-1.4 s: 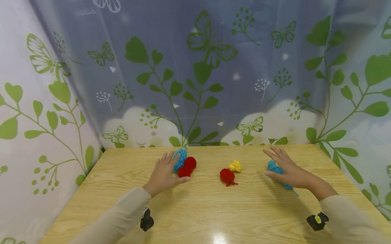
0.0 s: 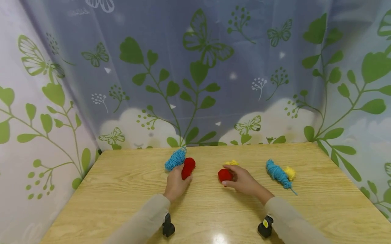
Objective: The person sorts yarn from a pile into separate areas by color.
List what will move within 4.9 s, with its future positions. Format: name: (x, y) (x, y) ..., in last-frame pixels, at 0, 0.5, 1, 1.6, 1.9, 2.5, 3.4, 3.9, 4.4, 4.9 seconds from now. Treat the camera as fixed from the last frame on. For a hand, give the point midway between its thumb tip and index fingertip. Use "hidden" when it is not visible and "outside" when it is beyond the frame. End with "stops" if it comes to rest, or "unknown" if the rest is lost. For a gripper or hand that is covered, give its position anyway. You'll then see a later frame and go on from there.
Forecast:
oblong red yarn bundle: (188, 168) (188, 168) (189, 168) (198, 181) (200, 187) (202, 194) stops
round red yarn ball: (225, 176) (225, 176) (225, 176) (225, 176) (225, 176) (225, 176) (225, 179) (220, 193) (216, 199) (216, 199)
left hand: (189, 167) (188, 168) (189, 168) (197, 179) (201, 186) (202, 194) stops
right hand: (222, 171) (222, 172) (223, 172) (223, 172) (223, 172) (223, 173) (223, 177) (217, 191) (212, 196) (212, 196)

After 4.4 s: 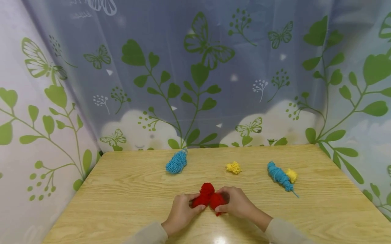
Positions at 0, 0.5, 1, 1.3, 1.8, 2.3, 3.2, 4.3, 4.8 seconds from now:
left hand: (203, 196) (203, 196) (203, 194) (197, 185) (183, 161) (179, 158) (179, 160) stops
right hand: (214, 198) (213, 198) (213, 198) (213, 197) (213, 197) (214, 198) (213, 197) (233, 177) (261, 165)

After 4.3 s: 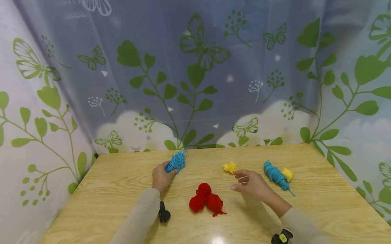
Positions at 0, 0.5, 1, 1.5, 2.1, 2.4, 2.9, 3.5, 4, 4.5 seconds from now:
tapered blue yarn skein: (276, 175) (276, 175) (274, 171) (271, 172) (271, 172) (269, 172) (248, 159) (219, 156) (202, 157) (190, 163)
right hand: (230, 177) (257, 165) (267, 165) (266, 171) (267, 171) (265, 170) (245, 158) (217, 153) (202, 152) (193, 158)

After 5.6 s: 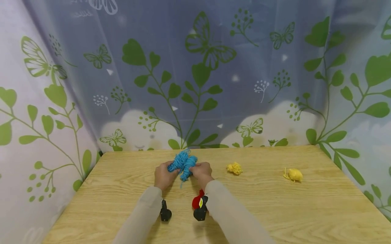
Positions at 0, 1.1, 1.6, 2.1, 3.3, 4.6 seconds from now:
right hand: (193, 164) (192, 166) (195, 160) (212, 152) (281, 158) (288, 170)

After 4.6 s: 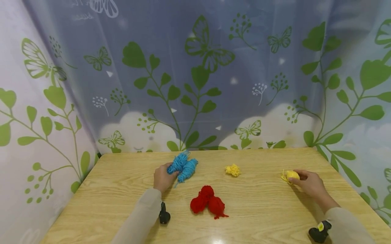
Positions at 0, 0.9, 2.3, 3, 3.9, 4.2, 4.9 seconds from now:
smooth yellow yarn ball: (293, 177) (292, 176) (292, 177) (291, 177) (276, 170) (262, 168) (243, 173)
left hand: (178, 164) (192, 155) (233, 163) stops
right hand: (286, 172) (286, 172) (286, 172) (285, 173) (271, 167) (258, 165) (241, 169)

